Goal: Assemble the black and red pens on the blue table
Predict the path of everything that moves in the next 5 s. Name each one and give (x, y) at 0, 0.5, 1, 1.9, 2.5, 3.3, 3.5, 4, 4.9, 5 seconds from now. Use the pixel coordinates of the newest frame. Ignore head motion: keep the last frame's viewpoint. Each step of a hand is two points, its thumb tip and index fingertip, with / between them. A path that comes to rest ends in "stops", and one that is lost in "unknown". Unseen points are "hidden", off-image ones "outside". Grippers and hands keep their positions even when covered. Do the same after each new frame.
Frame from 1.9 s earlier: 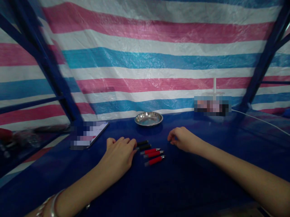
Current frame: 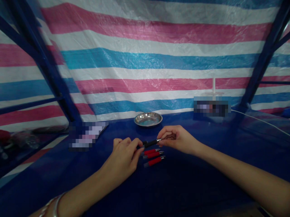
left hand: (142, 148)/(143, 149) (142, 149)/(143, 149) (142, 149)/(144, 150) (144, 151)/(145, 150) (144, 151)/(144, 151) (145, 151)/(145, 153) (144, 151)/(145, 152) (144, 151)/(145, 153) (147, 148)/(145, 160) (145, 146)/(144, 160)

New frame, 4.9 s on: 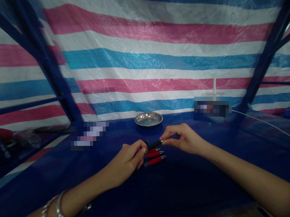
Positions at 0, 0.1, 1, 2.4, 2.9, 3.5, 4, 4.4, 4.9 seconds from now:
black pen: (154, 145) (153, 145) (152, 143) (152, 142) (153, 143) (150, 141) (151, 142) (152, 144) (146, 141)
left hand: (148, 147)/(146, 159) (146, 146)/(144, 160) (145, 144)/(143, 159) (146, 146)/(145, 151) (146, 149)/(145, 152) (144, 149)/(142, 147) (144, 150)/(142, 148) (144, 150)/(143, 150) (139, 144)/(139, 145)
right hand: (162, 144)/(161, 143) (162, 144)/(161, 143) (161, 144)/(161, 141) (160, 142)/(160, 142) (161, 141)/(162, 144) (161, 144)/(157, 139) (160, 143)/(158, 141) (160, 143)/(161, 144) (162, 139)/(161, 136)

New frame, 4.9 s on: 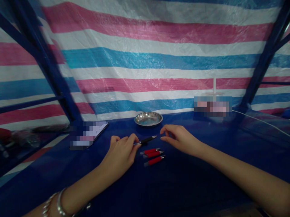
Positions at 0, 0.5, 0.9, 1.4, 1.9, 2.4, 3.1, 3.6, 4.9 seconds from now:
black pen: (146, 140) (145, 146) (146, 147) (146, 145) (146, 145) (146, 145) (146, 145) hidden hidden
black pen: hidden (142, 143) (142, 143) (142, 143) (142, 143) (141, 135) (149, 139) (152, 142) (152, 143)
left hand: (139, 144)/(138, 145) (138, 146)/(138, 147) (137, 145)/(137, 145) (133, 144)/(133, 143) (133, 145)/(134, 145) (135, 141)/(134, 142) (142, 146)/(142, 145) (145, 150)/(145, 150) (144, 150)/(144, 150)
right hand: (162, 138)/(161, 136) (165, 138)/(164, 135) (166, 138)/(164, 135) (167, 136)/(165, 132) (170, 140)/(165, 139) (173, 140)/(167, 142) (164, 140)/(160, 140) (160, 138)/(159, 135) (159, 143)/(158, 139)

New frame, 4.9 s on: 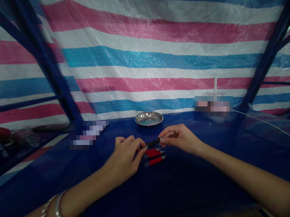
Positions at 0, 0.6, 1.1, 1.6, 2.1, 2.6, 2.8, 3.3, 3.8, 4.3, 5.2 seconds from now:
black pen: (153, 143) (153, 144) (153, 143) (153, 143) (152, 143) (152, 143) (152, 141) (152, 142) (153, 143) (153, 143) (149, 138)
left hand: (145, 150)/(145, 150) (145, 151)/(145, 151) (145, 150)/(145, 150) (143, 148)/(145, 148) (142, 148)/(145, 148) (143, 148)/(145, 148) (143, 147)/(144, 146) (142, 147)/(144, 146) (143, 147)/(144, 147) (143, 148)/(144, 148) (140, 143)/(140, 142)
right hand: (160, 143)/(159, 139) (159, 139)/(164, 147) (160, 143)/(164, 148) (161, 144)/(163, 149) (160, 143)/(161, 145) (160, 141)/(163, 148) (160, 143)/(161, 142) (161, 143)/(161, 143) (161, 143)/(164, 146) (161, 142)/(166, 147) (162, 142)/(164, 143)

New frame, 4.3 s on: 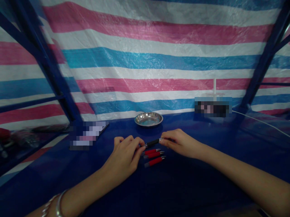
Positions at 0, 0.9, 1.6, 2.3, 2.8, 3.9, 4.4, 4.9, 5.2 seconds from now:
black pen: (152, 143) (148, 138) (146, 142) stops
red pen: (155, 161) (155, 161) (155, 161) (154, 160) (153, 151) (153, 148) (152, 145) stops
left hand: (143, 148)/(144, 148) (140, 143)/(140, 142) (134, 145)/(134, 147) (146, 149)/(145, 150) (149, 153)/(146, 153) (146, 149)/(144, 153) stops
right hand: (161, 142)/(165, 147) (161, 142)/(163, 144) (164, 165)/(163, 158) (164, 161)/(163, 160) (161, 152)/(160, 152) (160, 153)/(161, 151) (160, 147)/(160, 149) (159, 145)/(160, 146) (160, 148)/(161, 143)

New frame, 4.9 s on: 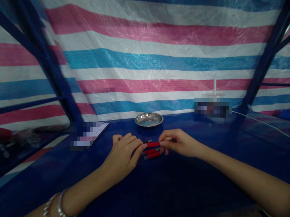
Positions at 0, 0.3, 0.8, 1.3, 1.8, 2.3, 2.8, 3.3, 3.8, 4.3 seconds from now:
red pen: (152, 145) (152, 144) (153, 145) (152, 145) (154, 148) (154, 150) (155, 152) (155, 161) (154, 164) (153, 161)
left hand: (145, 147)/(143, 151) (146, 148)/(143, 151) (146, 148)/(144, 152) (146, 149)/(144, 152) (148, 151)/(146, 155) (149, 152)/(146, 156) (149, 154)/(146, 159) (150, 162)/(145, 166) (148, 170)/(144, 170) (149, 157)/(145, 161)
right hand: (159, 145)/(161, 146) (160, 148)/(161, 143) (160, 146)/(163, 143) (162, 144)/(162, 143) (169, 134)/(167, 136) (172, 139)/(170, 141) (173, 141)/(171, 143) (170, 144)/(169, 143) stops

